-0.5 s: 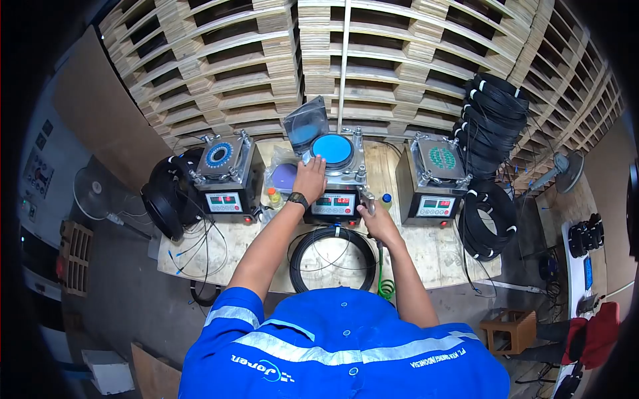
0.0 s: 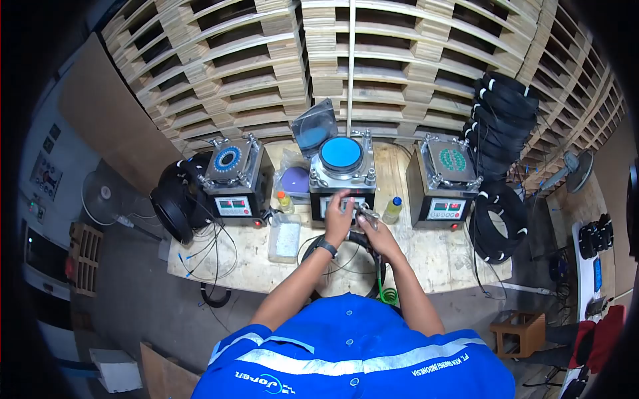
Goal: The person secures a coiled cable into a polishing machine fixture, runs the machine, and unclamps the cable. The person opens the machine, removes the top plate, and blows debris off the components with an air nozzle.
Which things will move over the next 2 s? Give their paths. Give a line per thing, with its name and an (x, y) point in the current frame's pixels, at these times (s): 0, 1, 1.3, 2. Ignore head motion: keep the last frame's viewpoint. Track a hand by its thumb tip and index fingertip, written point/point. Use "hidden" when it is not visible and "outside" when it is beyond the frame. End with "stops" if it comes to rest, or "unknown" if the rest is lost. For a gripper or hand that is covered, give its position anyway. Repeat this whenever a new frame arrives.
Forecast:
metal air nozzle with green coiled hose: (368, 214) (366, 255) (361, 284) (346, 325)
left hand: (351, 199)/(349, 194) (344, 249)/(345, 254) (338, 276)/(340, 281) (277, 368)/(280, 370)
right hand: (361, 217)/(359, 224) (360, 257)/(362, 263) (355, 288)/(359, 283) (351, 317)/(355, 315)

